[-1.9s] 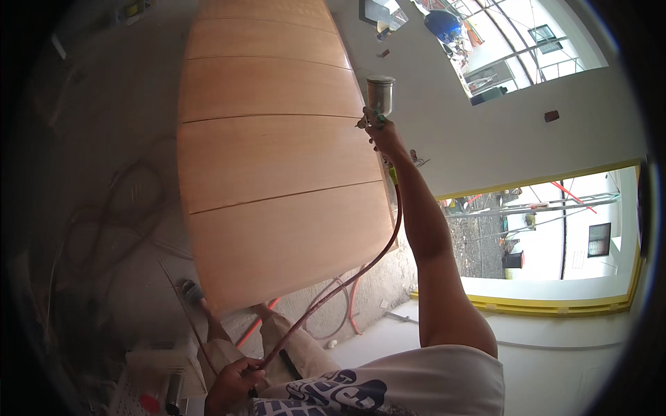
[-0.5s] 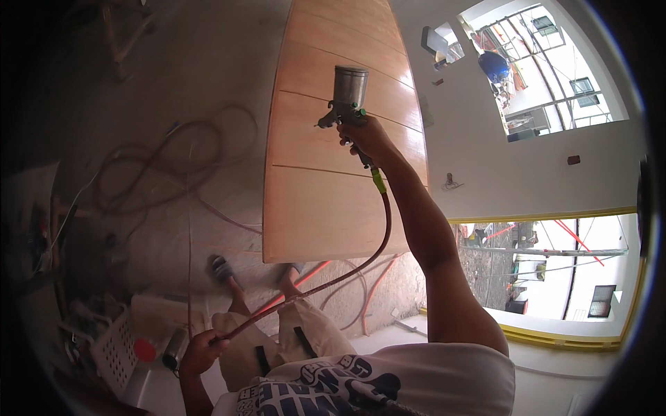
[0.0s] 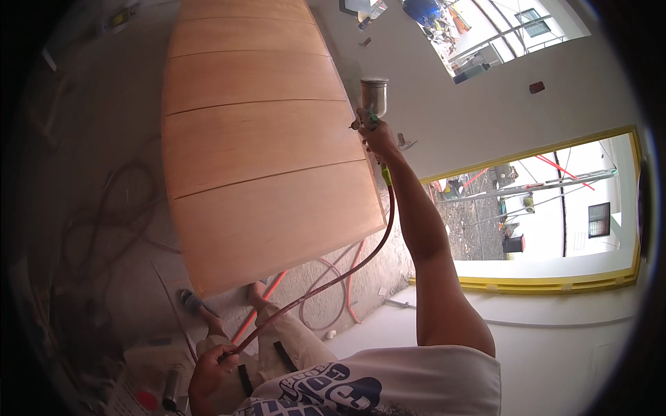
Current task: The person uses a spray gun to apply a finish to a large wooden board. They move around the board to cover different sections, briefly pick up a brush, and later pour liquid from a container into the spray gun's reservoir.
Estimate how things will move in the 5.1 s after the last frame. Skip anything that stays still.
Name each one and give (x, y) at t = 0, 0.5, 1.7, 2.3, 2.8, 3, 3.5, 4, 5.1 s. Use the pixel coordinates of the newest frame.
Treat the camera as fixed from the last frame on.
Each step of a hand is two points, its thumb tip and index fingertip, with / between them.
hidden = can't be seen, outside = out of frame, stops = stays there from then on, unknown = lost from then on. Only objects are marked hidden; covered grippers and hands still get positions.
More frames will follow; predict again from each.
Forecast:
metal spray gun with cup: (370, 114) (382, 125) (334, 144) (401, 146) (269, 172) (197, 191) (328, 175) (411, 163) (240, 231)
red air hose: (328, 285) (334, 284) (308, 331) (346, 307) (261, 365) (236, 380) (293, 358) (356, 310) (250, 398)
left hand: (235, 359)/(236, 351) (227, 353)/(229, 347) (221, 388)/(221, 381) (242, 368)/(243, 363) (166, 392)/(174, 401) (155, 405)/(163, 413) (183, 385)/(187, 393) (243, 360)/(241, 366) (142, 401)/(149, 407)
right hand: (359, 129)/(363, 124) (370, 140)/(374, 139) (324, 166)/(327, 164) (389, 163)/(392, 154) (257, 202)/(264, 197) (195, 222)/(202, 216) (316, 201)/(319, 195) (400, 179)/(403, 168) (235, 261)/(239, 255)

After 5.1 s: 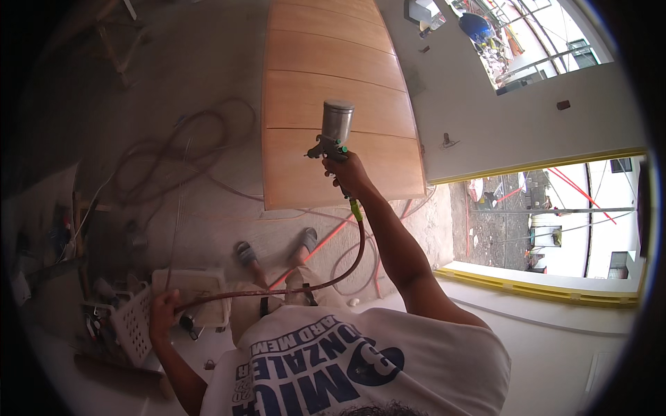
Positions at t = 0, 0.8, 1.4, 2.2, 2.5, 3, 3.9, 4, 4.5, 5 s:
metal spray gun with cup: (333, 141) (456, 162) (355, 160) (412, 175) (452, 176) (418, 183) (392, 189) (414, 190) (456, 199) (375, 204)
red air hose: (297, 290) (392, 251) (303, 295) (355, 286) (398, 271) (359, 297) (339, 309) (356, 302) (389, 287) (317, 319)
left hand: (175, 291)/(178, 302) (297, 247)/(287, 256) (185, 267)/(184, 281) (245, 278)/(237, 286) (302, 274)/(293, 279) (239, 272)/(234, 273) (222, 291)/(219, 289) (242, 290)/(239, 287) (287, 276)/(282, 275) (198, 274)/(195, 272)
right hand: (324, 161)/(326, 162) (444, 172)/(448, 166) (347, 179)/(348, 178) (401, 189)/(403, 187) (441, 187)/(443, 180) (408, 196)/(409, 195) (382, 207)/(383, 200) (403, 206)/(404, 198) (443, 209)/(447, 204) (364, 223)/(365, 222)

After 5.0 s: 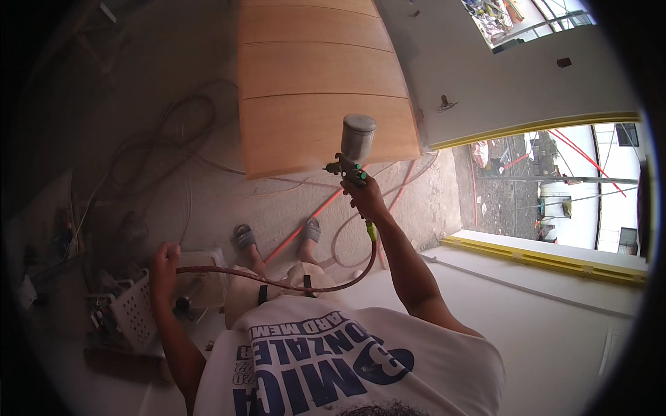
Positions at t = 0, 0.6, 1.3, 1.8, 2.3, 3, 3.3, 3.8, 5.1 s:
metal spray gun with cup: (353, 161) (356, 149) (459, 146) (346, 82) (188, 16) outside outside outside hidden
red air hose: (297, 289) (305, 276) (371, 253) (304, 238) (242, 162) (183, 70) (96, 89) (69, 56) hidden
left hand: (175, 249)/(175, 248) (187, 254)/(184, 250) (230, 215)/(226, 216) (146, 190)/(147, 195) (161, 200)/(164, 194) (137, 193)/(138, 198) (102, 142)/(102, 142) (79, 63)/(79, 59) (82, 28)/(78, 32)
right hand: (343, 183)/(345, 182) (348, 170)/(350, 166) (445, 158)/(444, 156) (325, 105)/(330, 104) (173, 43)/(185, 39) (135, 3)/(141, 4) outside outside unknown

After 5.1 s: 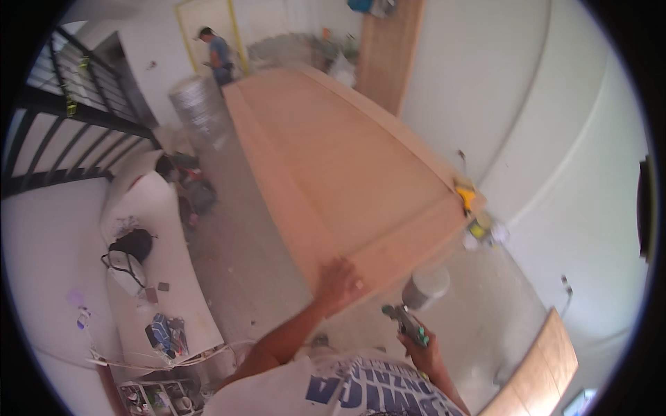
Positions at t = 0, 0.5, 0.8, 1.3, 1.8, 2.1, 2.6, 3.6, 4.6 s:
metal spray gun with cup: (411, 310) (414, 318) (421, 315) (422, 314) (422, 311) (412, 311) (352, 357) (385, 329) (434, 396)
red air hose: (245, 346) (343, 337) (337, 332) (358, 351) (355, 354) (333, 367) (337, 413) (304, 359) (374, 373)
yellow-handled paintbrush: (465, 194) (465, 194) (465, 194) (392, 196) (398, 263) (317, 318) (275, 388) (187, 337) hidden
left hand: (356, 284)/(350, 267) (364, 304)/(374, 288) (382, 283)/(392, 264) (397, 223)/(388, 204) (382, 287)/(383, 272) (306, 347)/(302, 334) (283, 392)/(285, 393) (202, 353)/(208, 348) (441, 359)/(453, 354)
right hand: (400, 337)/(405, 316) (396, 342)/(411, 323) (399, 336)/(418, 320) (399, 333)/(414, 318) (403, 331)/(420, 314) (397, 331)/(403, 317) (359, 386)/(355, 370) (374, 358)/(378, 349) (405, 394)/(426, 395)

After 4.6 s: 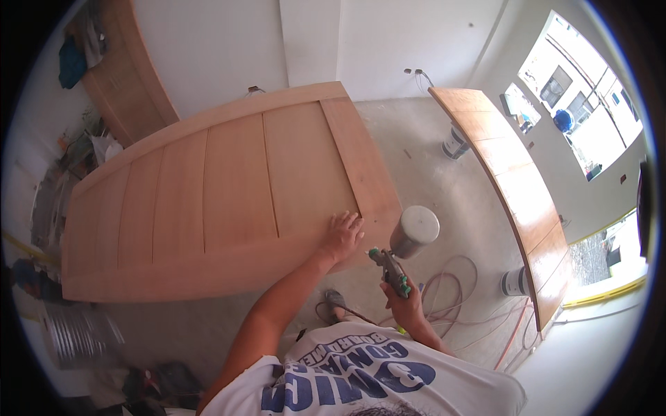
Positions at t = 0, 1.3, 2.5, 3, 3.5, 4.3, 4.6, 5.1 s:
metal spray gun with cup: (395, 258) (303, 289) (168, 318) (109, 309) (87, 327) (68, 312) (64, 311) (73, 326)
red air hose: (352, 312) (335, 305) (189, 352) (112, 342) (98, 377) (63, 351) (57, 337) (87, 365)
left hand: (361, 235)/(360, 220) (272, 274)/(279, 257) (152, 305)/(147, 289) (95, 296)/(88, 294) (92, 308)/(88, 302) (72, 297)/(71, 293) (73, 291)/(75, 287) (96, 344)/(100, 342)
right hand: (383, 287)/(392, 264) (284, 313)/(303, 294) (163, 339)/(173, 324) (110, 328)/(113, 312) (90, 344)/(91, 330) (69, 324)/(70, 313) (64, 323)/(66, 312) (73, 335)/(74, 329)

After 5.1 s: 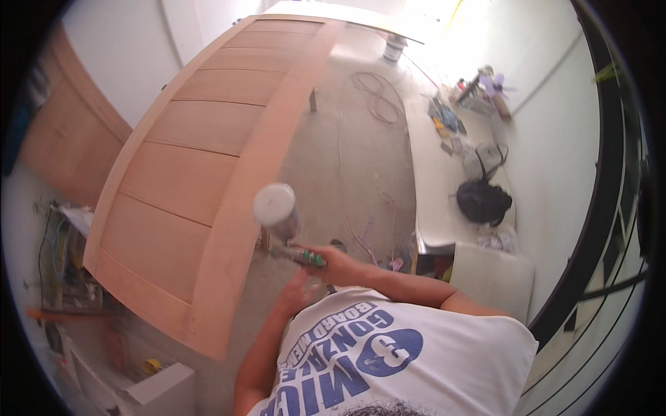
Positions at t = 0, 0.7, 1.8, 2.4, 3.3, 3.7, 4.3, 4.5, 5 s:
metal spray gun with cup: (285, 242) (290, 107) (419, 17) (408, 4) outside outside outside stops
red air hose: (377, 99) (371, 249) (411, 100) (415, 46) (325, 11) outside outside outside (278, 0)
left hand: (315, 289)/(312, 276) (359, 249)/(356, 237) (329, 170)/(324, 181) (343, 113)/(338, 119) (344, 54)/(349, 59) (319, 42)/(325, 46) (312, 37)/(317, 39) (311, 36)/(316, 38) (300, 31)/(305, 32)
right hand: (302, 273)/(291, 244) (287, 161)/(280, 127) (419, 24)/(418, 25) (407, 9)/(410, 10) outside outside outside stops

